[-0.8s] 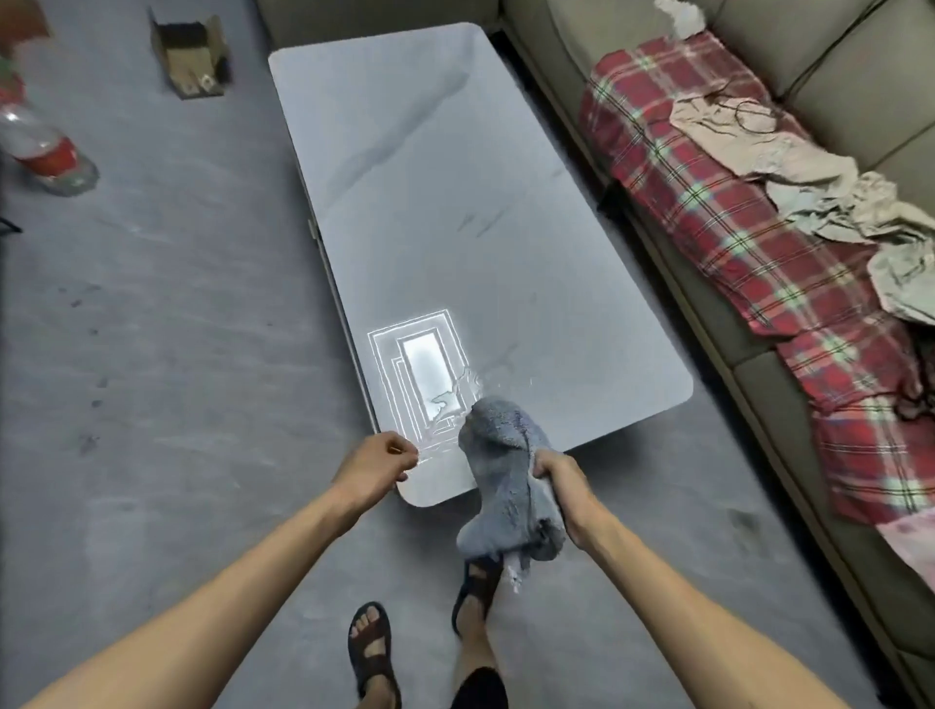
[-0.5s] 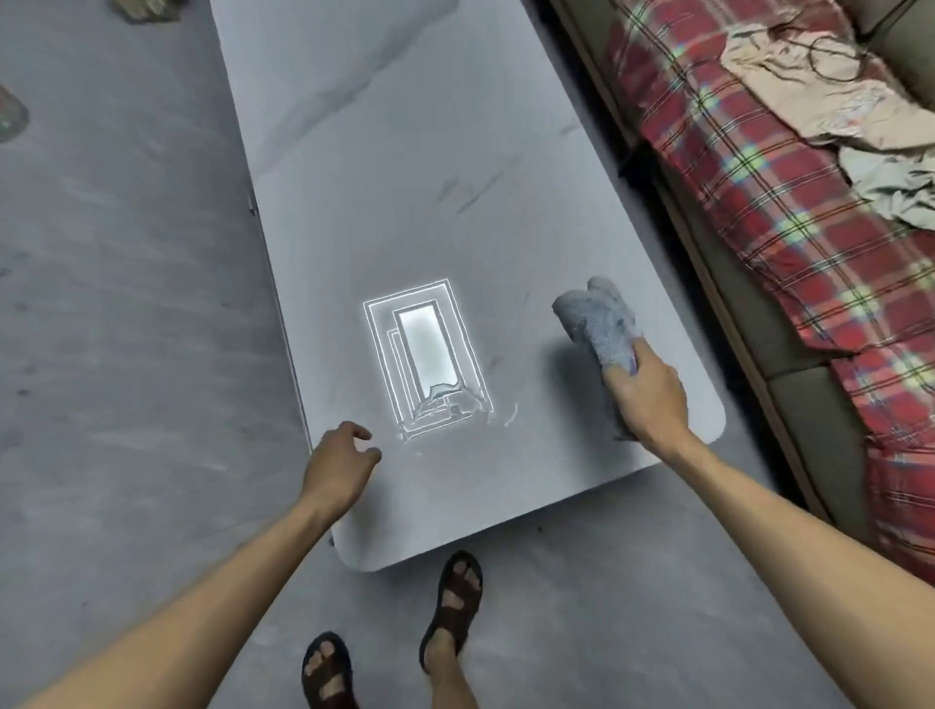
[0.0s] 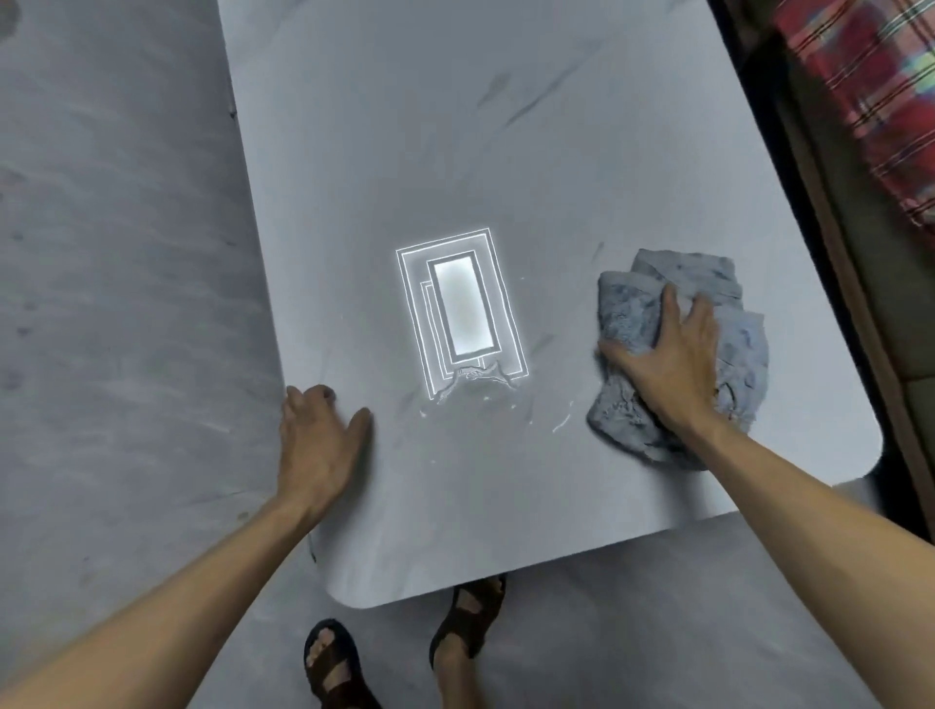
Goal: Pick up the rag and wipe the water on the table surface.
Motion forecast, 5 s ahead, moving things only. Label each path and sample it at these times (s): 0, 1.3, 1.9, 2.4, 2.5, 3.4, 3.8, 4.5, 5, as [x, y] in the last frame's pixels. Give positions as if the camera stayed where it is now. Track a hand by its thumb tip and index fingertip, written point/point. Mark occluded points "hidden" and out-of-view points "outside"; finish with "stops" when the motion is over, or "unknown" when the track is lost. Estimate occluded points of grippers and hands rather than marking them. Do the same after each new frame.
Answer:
blue-grey rag: [676, 355] [512, 309] [359, 398] [583, 364] [638, 365] [406, 416] [441, 489] [718, 470] [396, 539]
left hand: [363, 410]/[329, 398] [304, 416]/[290, 401] [283, 428]/[270, 436] [363, 449]/[343, 455] [365, 448]/[342, 454] [256, 469]/[260, 473] [341, 496]/[319, 496] [342, 478]/[323, 479] [306, 486]/[292, 489]
right hand: [603, 340]/[668, 291] [462, 291]/[494, 255] [333, 451]/[303, 415] [558, 384]/[538, 342] [619, 369]/[617, 325] [368, 432]/[364, 392] [422, 543]/[396, 509] [688, 448]/[732, 436] [337, 583]/[343, 520]

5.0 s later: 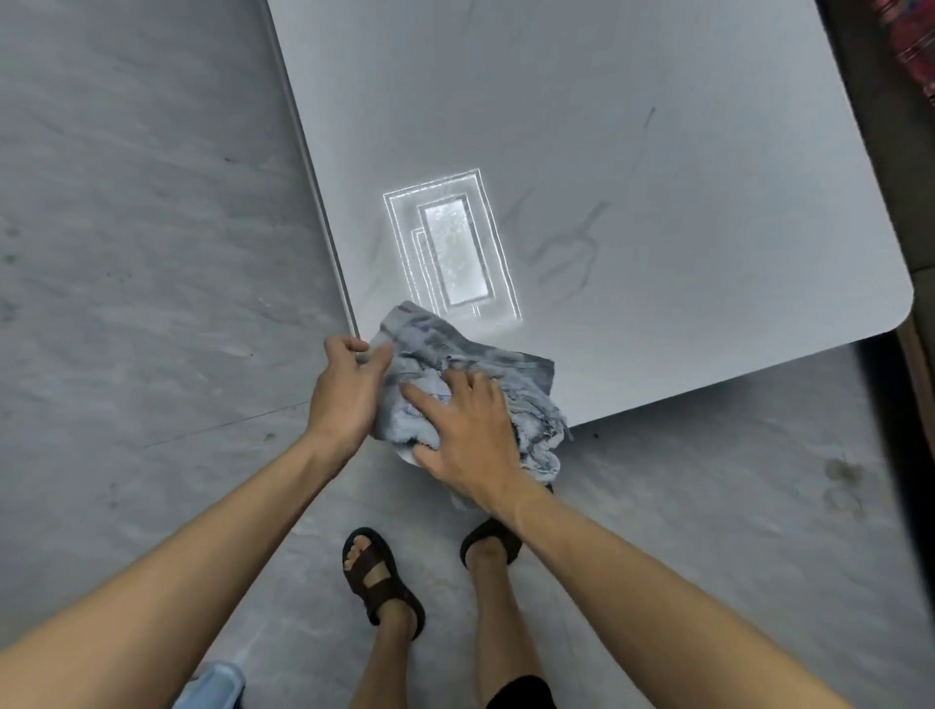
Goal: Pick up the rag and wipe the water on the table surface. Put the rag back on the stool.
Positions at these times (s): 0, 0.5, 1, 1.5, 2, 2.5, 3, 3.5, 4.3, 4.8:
blue-grey rag: [467, 398] [682, 326] [695, 255] [703, 250] [496, 319] [740, 308] [388, 445] outside outside outside
left hand: [385, 338]/[367, 347] [515, 346]/[491, 341] [509, 344]/[502, 325] [476, 357]/[477, 335] [399, 362]/[375, 331] [415, 413]/[404, 383] [344, 563]/[320, 517] outside outside outside
right hand: [415, 437]/[413, 383] [686, 345]/[661, 300] [649, 231]/[700, 206] [702, 265]/[693, 214] [456, 367]/[453, 311] [708, 339]/[730, 291] [341, 476]/[365, 415] outside outside outside

